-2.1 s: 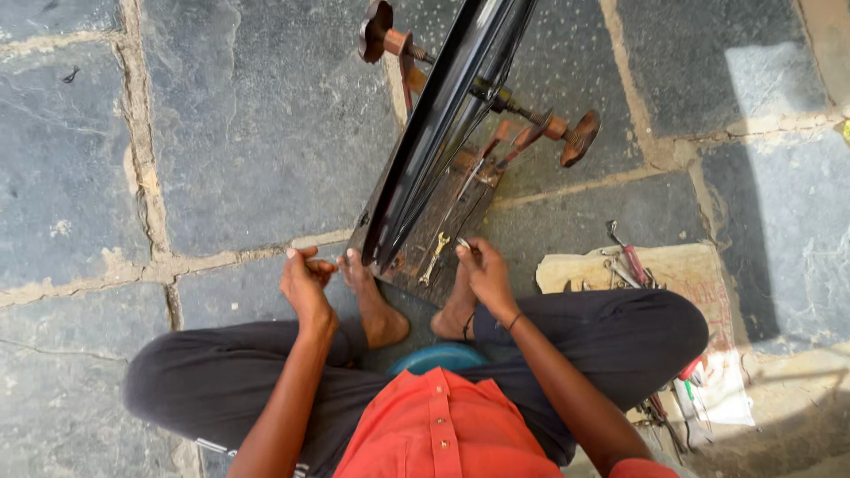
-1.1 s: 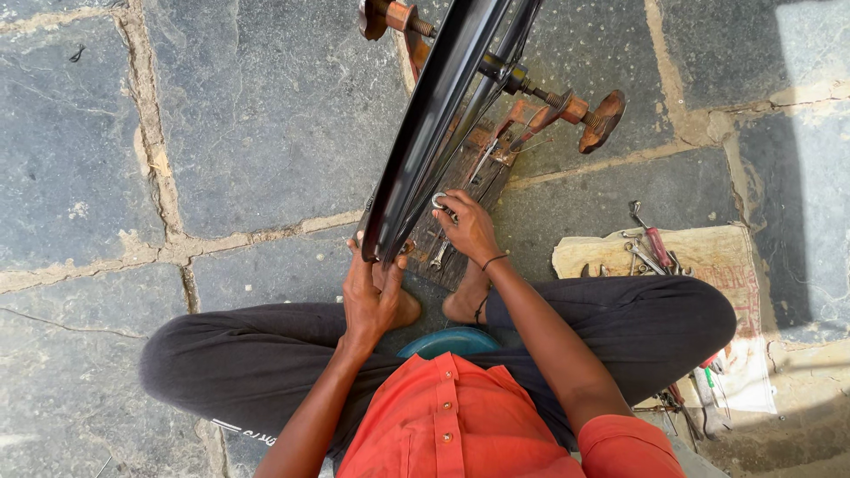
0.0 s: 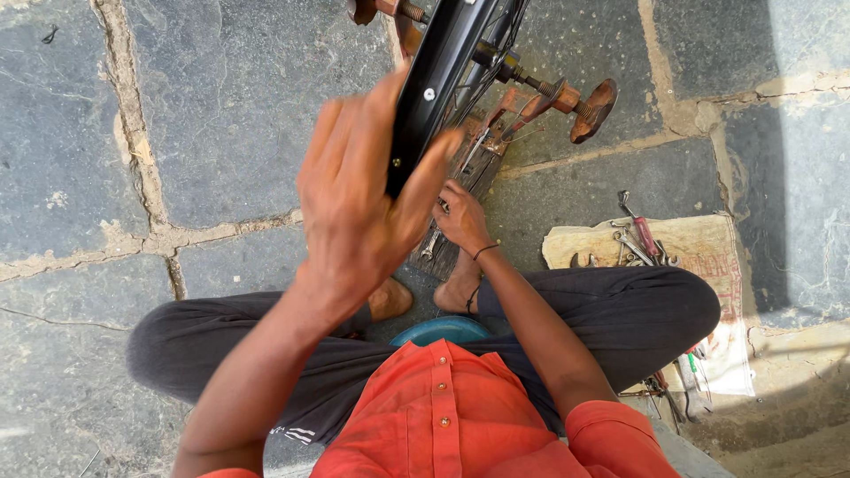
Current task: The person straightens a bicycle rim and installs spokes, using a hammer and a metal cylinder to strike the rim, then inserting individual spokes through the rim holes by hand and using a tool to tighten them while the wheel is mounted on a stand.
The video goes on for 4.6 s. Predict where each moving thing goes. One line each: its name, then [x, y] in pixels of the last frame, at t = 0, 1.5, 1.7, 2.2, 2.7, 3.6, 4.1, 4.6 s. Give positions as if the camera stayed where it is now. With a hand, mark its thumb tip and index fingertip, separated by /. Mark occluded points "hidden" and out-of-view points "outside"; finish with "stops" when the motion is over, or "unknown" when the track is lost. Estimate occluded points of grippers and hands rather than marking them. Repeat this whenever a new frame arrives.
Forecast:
black spoked bicycle wheel: [454, 73] [491, 34] [498, 31] [514, 29] [518, 21] [562, 13] [480, 83] [461, 82]
small round metal spoke key: [442, 203] hidden hidden hidden hidden hidden [547, 235] [478, 261]
left hand: [441, 150]/[401, 98] [430, 207]/[397, 161] [432, 207]/[401, 160] [438, 198]/[391, 130] [458, 191]/[429, 118] [487, 142]/[439, 45] [359, 212]/[373, 221] [385, 184]/[381, 187]
right hand: [431, 203]/[430, 193] [426, 187]/[386, 137] [436, 195]/[393, 148] [423, 150]/[452, 134] [444, 164]/[443, 94] [477, 109]/[476, 60] [539, 235]/[536, 232] [475, 269]/[473, 269]

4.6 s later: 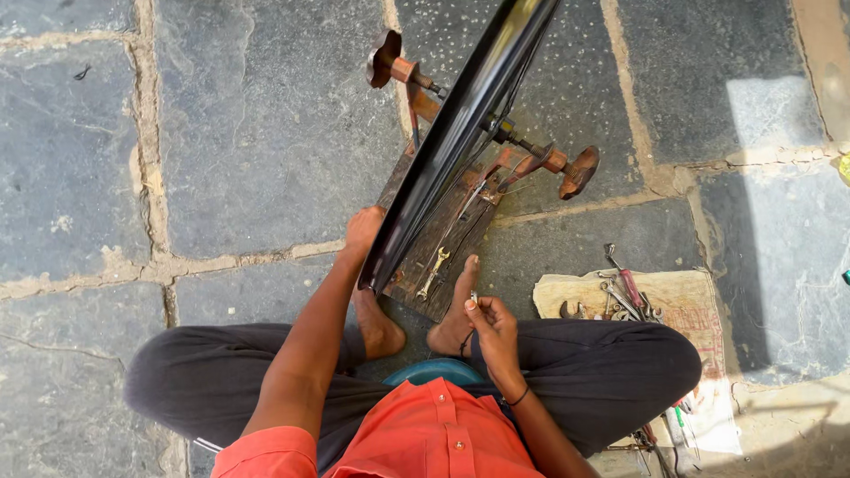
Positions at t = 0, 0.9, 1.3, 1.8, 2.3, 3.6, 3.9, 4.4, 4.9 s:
black spoked bicycle wheel: [462, 133] [459, 139] [457, 137] [455, 134] [452, 132] [439, 128] [481, 136] [537, 119] [574, 101]
small round metal spoke key: [473, 297] [404, 295] [390, 298] [389, 300] [389, 295] [417, 257] hidden hidden hidden
left hand: [385, 220]/[381, 223] [393, 215]/[386, 218] [393, 216]/[388, 219] [395, 213]/[390, 213] [387, 214]/[382, 217] [369, 225]/[372, 234] [391, 266]/[381, 263] [463, 239]/[452, 227] [487, 206]/[480, 181]
right hand: [470, 305]/[468, 305] [384, 304]/[408, 299] [369, 291]/[393, 300] [372, 292]/[394, 302] [368, 291]/[396, 300] [418, 271]/[427, 254] [413, 261]/[415, 235] [464, 247]/[454, 208] [474, 229]/[504, 202]

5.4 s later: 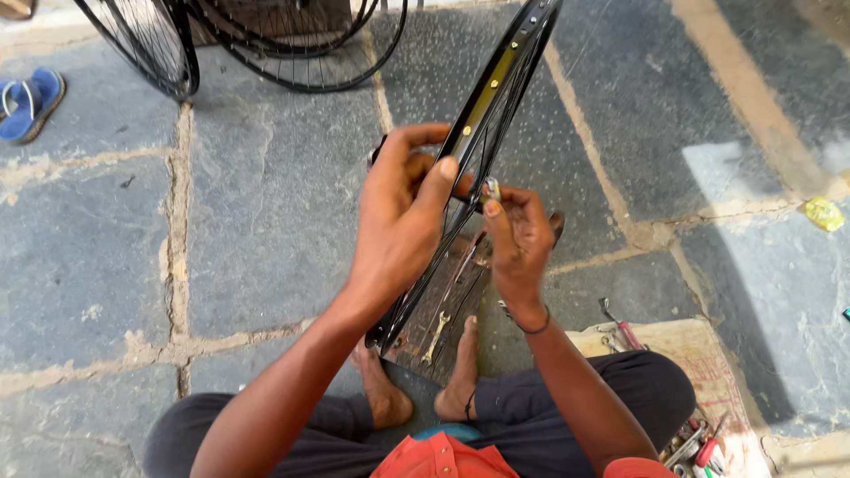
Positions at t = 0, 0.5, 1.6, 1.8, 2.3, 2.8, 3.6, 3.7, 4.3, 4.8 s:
black spoked bicycle wheel: [475, 166] [425, 198] [419, 195] [417, 193] [417, 191] [415, 205] [432, 167] [433, 164] [441, 151] [454, 157]
small round metal spoke key: [491, 190] [426, 285] [418, 282] [417, 281] [419, 283] [420, 284] hidden hidden hidden hidden
left hand: [431, 186]/[432, 161] [318, 308]/[332, 313] [383, 324]/[374, 317] [380, 320]/[367, 315] [391, 286]/[365, 257] [392, 319]/[382, 307] [394, 286]/[365, 248] [396, 276]/[372, 245] [402, 269]/[379, 233] [421, 260]/[403, 212]
right hand: [493, 205]/[494, 196] [426, 298]/[427, 288] [418, 289]/[419, 283] [418, 290]/[419, 283] [419, 291]/[421, 284] [419, 291]/[420, 284] [397, 272]/[375, 230] [395, 266]/[368, 234] [387, 251]/[386, 226] [403, 250]/[415, 224]

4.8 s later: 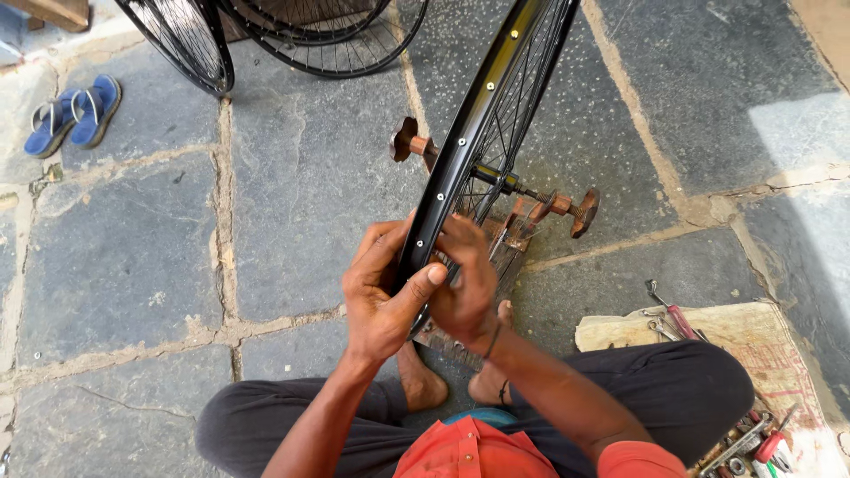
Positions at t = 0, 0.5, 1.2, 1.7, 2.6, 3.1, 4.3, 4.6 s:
black spoked bicycle wheel: [478, 153] [465, 179] [445, 190] [441, 186] [431, 183] [438, 193] [469, 161] [476, 153]
left hand: [445, 268]/[424, 215] [359, 291]/[382, 280] [392, 329]/[395, 317] [410, 322]/[395, 306] [415, 259]/[372, 220] [405, 326]/[396, 313] [426, 281]/[401, 246] [434, 270]/[407, 237]
right hand: [425, 256]/[438, 228] [504, 269]/[492, 272] [436, 295]/[440, 286] [437, 296]/[441, 286] [438, 296]/[442, 286] [436, 297]/[440, 288] [419, 256]/[413, 233] [421, 257]/[433, 224]

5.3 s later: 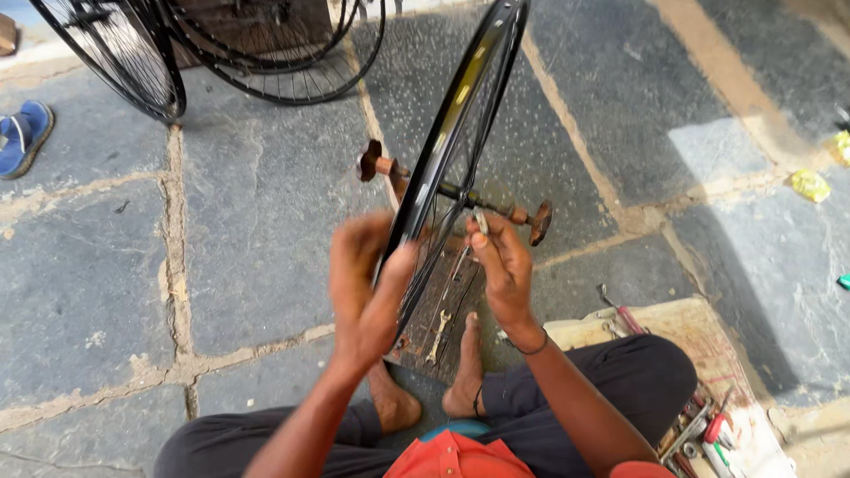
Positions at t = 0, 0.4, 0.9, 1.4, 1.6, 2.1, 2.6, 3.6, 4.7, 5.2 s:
black spoked bicycle wheel: [449, 173] [413, 227] [402, 240] [401, 233] [399, 231] [400, 232] [394, 218] [400, 239] [397, 236] [399, 230]
small round metal spoke key: [479, 222] hidden hidden hidden hidden hidden hidden hidden hidden [372, 337]
left hand: [394, 274]/[382, 246] [314, 351]/[319, 354] [364, 382]/[365, 375] [376, 363]/[360, 348] [372, 363]/[361, 350] [373, 362]/[366, 356] [355, 276]/[335, 252] [362, 367]/[345, 360] [380, 354]/[372, 342] [371, 363]/[312, 325]
right hand: [477, 255]/[473, 245] [413, 336]/[435, 355] [400, 324]/[427, 347] [402, 320]/[425, 345] [402, 320]/[425, 343] [402, 321]/[424, 344] [403, 321]/[428, 343] [403, 320]/[426, 343] [404, 323]/[428, 346] [369, 352]/[368, 325]

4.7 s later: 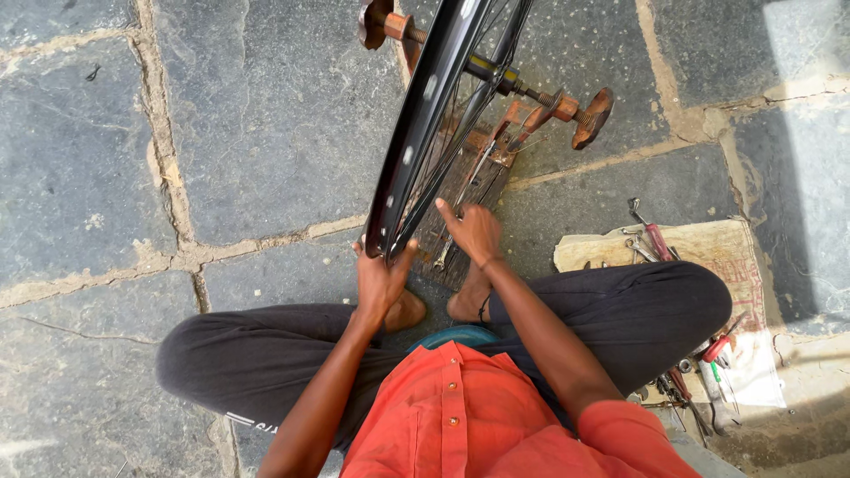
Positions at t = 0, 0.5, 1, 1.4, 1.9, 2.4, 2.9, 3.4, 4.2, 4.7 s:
black spoked bicycle wheel: [441, 104] [453, 100] [500, 75] [514, 83] [523, 70] [499, 75] [459, 116] [434, 123] [446, 129] [443, 123]
small round metal spoke key: hidden [411, 239] hidden hidden hidden hidden [484, 228] [463, 217] [451, 219] [451, 219]
left hand: [414, 245]/[405, 231] [407, 267]/[337, 221] [441, 228]/[408, 175] [460, 223]/[441, 156] [466, 206]/[432, 161] [488, 133]/[443, 14] [326, 239]/[341, 236] [371, 262]/[377, 256] [389, 267]/[392, 255] [410, 268]/[398, 254]
right hand: [439, 207]/[464, 233] [406, 255]/[406, 226] [424, 196]/[417, 158] [442, 205]/[464, 174] [448, 184]/[434, 138] [462, 132]/[505, 72] [477, 213]/[494, 230] [436, 213]/[466, 223] [436, 216]/[460, 222] [436, 215]/[459, 224]

